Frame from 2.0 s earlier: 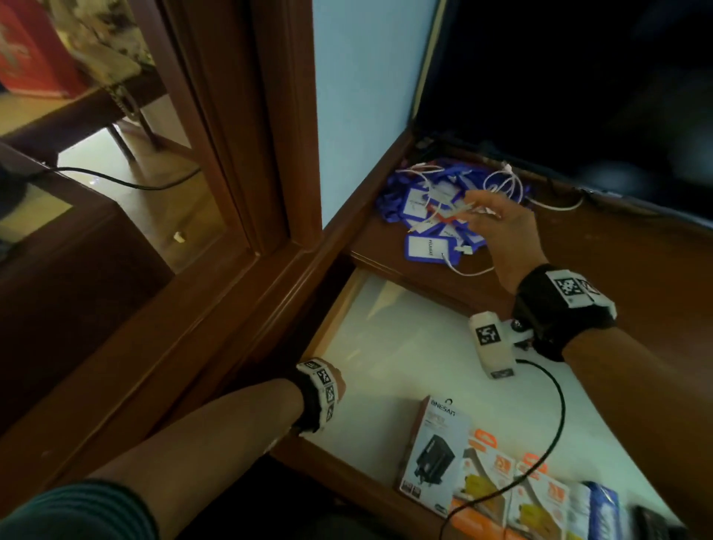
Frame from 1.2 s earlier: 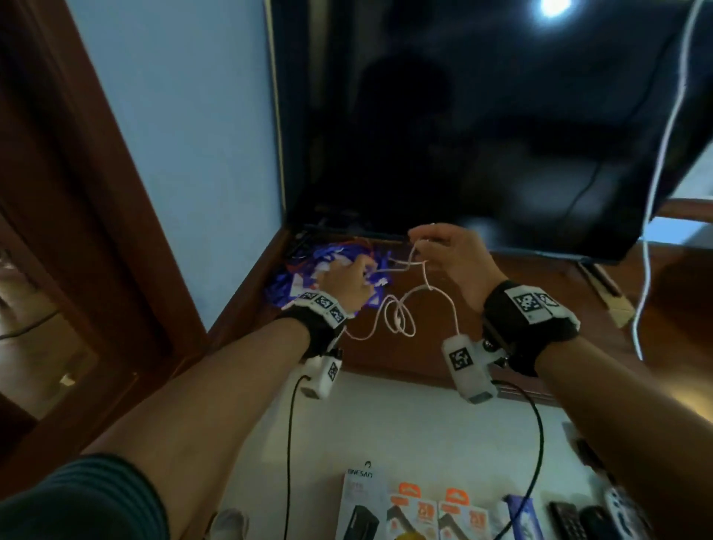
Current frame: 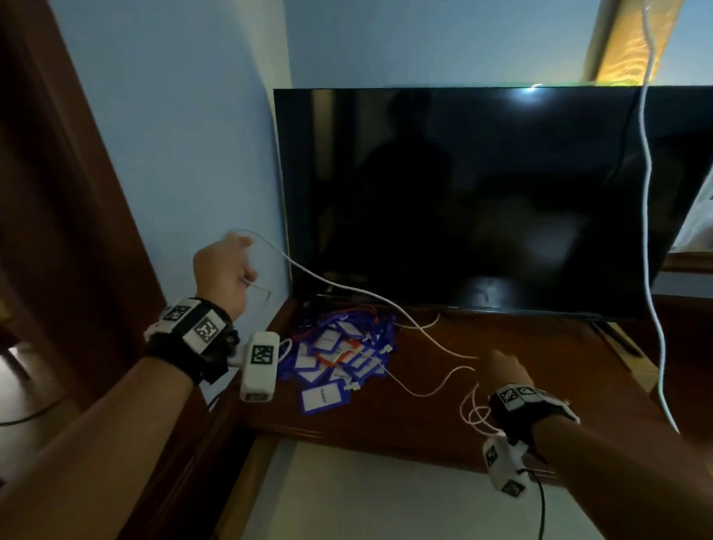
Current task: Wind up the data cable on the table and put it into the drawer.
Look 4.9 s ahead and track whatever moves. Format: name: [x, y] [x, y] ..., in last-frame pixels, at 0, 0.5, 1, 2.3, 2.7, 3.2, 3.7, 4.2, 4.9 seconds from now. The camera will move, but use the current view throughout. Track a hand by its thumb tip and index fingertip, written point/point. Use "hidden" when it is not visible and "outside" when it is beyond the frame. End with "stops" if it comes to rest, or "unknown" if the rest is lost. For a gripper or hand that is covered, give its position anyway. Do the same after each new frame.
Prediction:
thick white data cable: [362, 292] [377, 258] [421, 183] [506, 259] [521, 264] [496, 287] [402, 348] [441, 341] [393, 388]
thin white cable: [462, 395] [460, 394] [425, 363] [453, 390] [484, 430] stops
left hand: [232, 232]/[250, 242] [245, 262]/[258, 259] [378, 242]/[358, 237] [431, 308]/[437, 326] [409, 310]/[404, 327] [404, 238]/[417, 252] [295, 291]/[308, 295] [405, 318]/[421, 348] [303, 386]/[313, 387]
right hand: [482, 369]/[483, 374] [463, 336]/[467, 338] [437, 284]/[435, 279] [599, 204]/[576, 218] outside/[694, 203] [610, 271]/[604, 283] [561, 418]/[547, 421] [409, 390]/[433, 347] [463, 448]/[474, 460]

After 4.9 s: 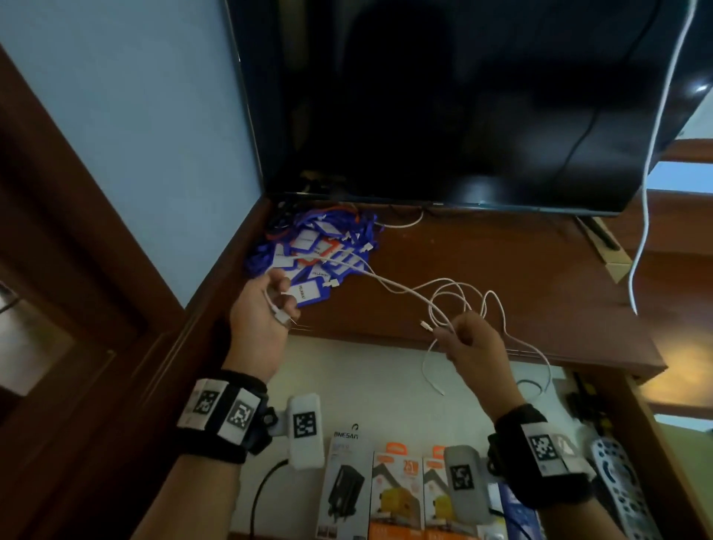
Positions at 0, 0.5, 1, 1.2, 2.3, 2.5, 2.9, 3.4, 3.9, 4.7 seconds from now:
thick white data cable: [368, 276] [352, 316] [354, 345] [382, 320] [363, 318] [356, 319] [353, 309] [357, 333] [392, 337] [397, 327]
left hand: [272, 276]/[282, 276] [242, 294]/[260, 289] [329, 293]/[349, 292] [359, 307]/[382, 314] [330, 299]/[345, 320] [324, 298]/[330, 321] [307, 301]/[322, 305] [318, 294]/[345, 303] [376, 312]/[395, 338] [376, 306]/[394, 338]
right hand: [437, 329]/[446, 339] [445, 349]/[465, 355] [412, 357]/[421, 371] [425, 322]/[429, 341] [448, 352]/[457, 359] [450, 348]/[459, 355] [411, 368]/[422, 385] [379, 392]/[394, 417] [407, 327]/[419, 357] [414, 296]/[426, 329]

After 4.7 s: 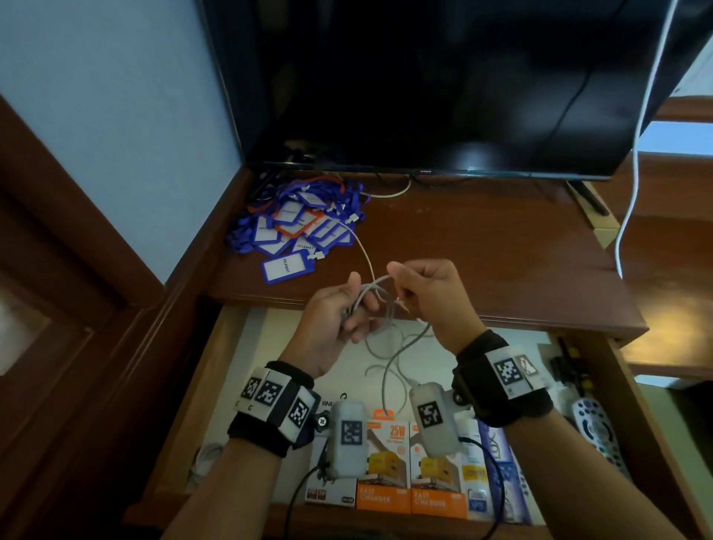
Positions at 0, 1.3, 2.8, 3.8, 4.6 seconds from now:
thick white data cable: [377, 295] [337, 276] [361, 297] [341, 275] [342, 288]
left hand: [354, 274]/[374, 306] [304, 251]/[327, 264] [345, 273]/[340, 296] [307, 248]/[318, 267] [326, 259]/[340, 277]
right hand: [393, 263]/[405, 296] [374, 307]/[380, 327] [378, 287]/[377, 305] [394, 308]/[400, 310] [364, 329]/[368, 344]

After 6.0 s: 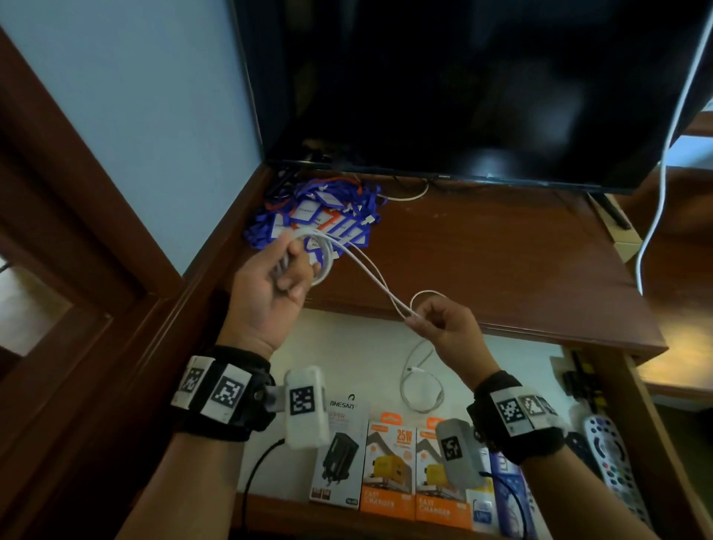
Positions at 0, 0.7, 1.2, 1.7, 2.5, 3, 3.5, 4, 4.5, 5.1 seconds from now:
thick white data cable: [323, 256] [351, 280] [378, 292] [362, 286] [296, 238] [366, 292] [388, 291] [389, 299] [386, 308] [356, 290]
left hand: [288, 235]/[295, 251] [332, 245]/[348, 266] [371, 269]/[382, 296] [347, 262]/[356, 288] [268, 221]/[272, 234] [347, 261]/[363, 274] [360, 269]/[384, 282] [366, 278]/[393, 296] [361, 280]/[376, 307] [331, 259]/[333, 275]
right hand: [407, 320]/[417, 326] [373, 314]/[365, 311] [401, 265]/[399, 267] [412, 288]/[420, 297] [400, 330]/[401, 336] [396, 292]/[393, 312] [431, 257]/[427, 280] [455, 246]/[446, 269] [468, 234]/[465, 245] [398, 303]/[404, 305]

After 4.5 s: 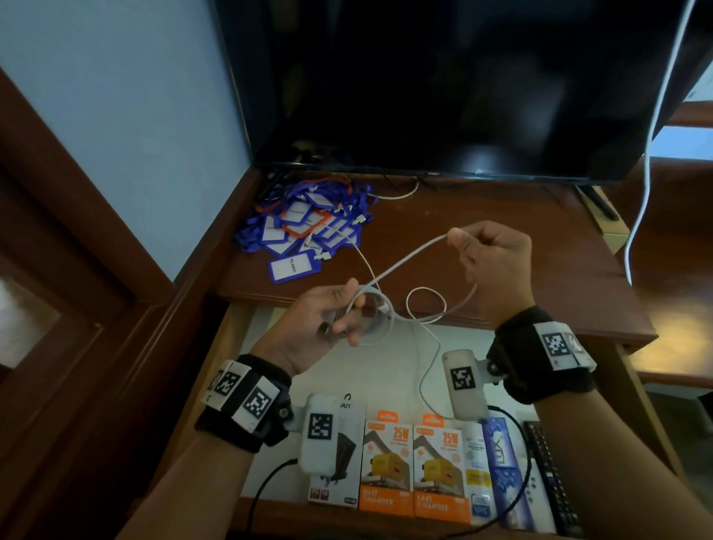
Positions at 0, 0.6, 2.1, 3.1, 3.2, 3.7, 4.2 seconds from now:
thick white data cable: [375, 306] [345, 290] [359, 306] [322, 263] [327, 265] [366, 287] [373, 321]
left hand: [350, 279]/[365, 306] [320, 260]/[322, 275] [342, 288]/[344, 310] [297, 241]/[306, 271] [308, 243]/[316, 270] [366, 276]/[377, 292] [377, 301]/[379, 322]
right hand: [454, 230]/[452, 242] [388, 302]/[395, 303] [428, 303]/[442, 306] [375, 319]/[381, 329] [367, 328]/[372, 339] [386, 301]/[388, 319] [390, 307]/[396, 303]

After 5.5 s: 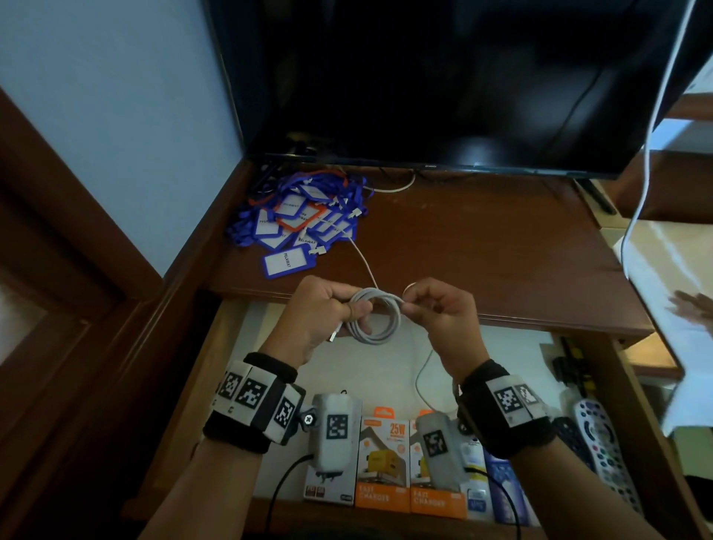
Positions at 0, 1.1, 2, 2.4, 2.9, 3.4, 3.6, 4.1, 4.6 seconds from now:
thick white data cable: [373, 315] [371, 313] [365, 308] [369, 306] [364, 315] [367, 305] [372, 298] [382, 307] [383, 307]
left hand: [367, 304]/[378, 297] [368, 301]/[372, 287] [358, 298]/[362, 281] [359, 302]/[351, 284] [355, 310]/[347, 297] [358, 307]/[355, 293] [366, 301]/[365, 295] [376, 318]/[381, 313] [371, 310]/[382, 306]
right hand: [401, 307]/[406, 304] [386, 310]/[382, 308] [373, 309]/[379, 302] [372, 319]/[380, 319] [390, 326]/[381, 332] [391, 319]/[381, 328] [395, 310]/[385, 319] [392, 313]/[389, 312] [388, 317]/[379, 319]

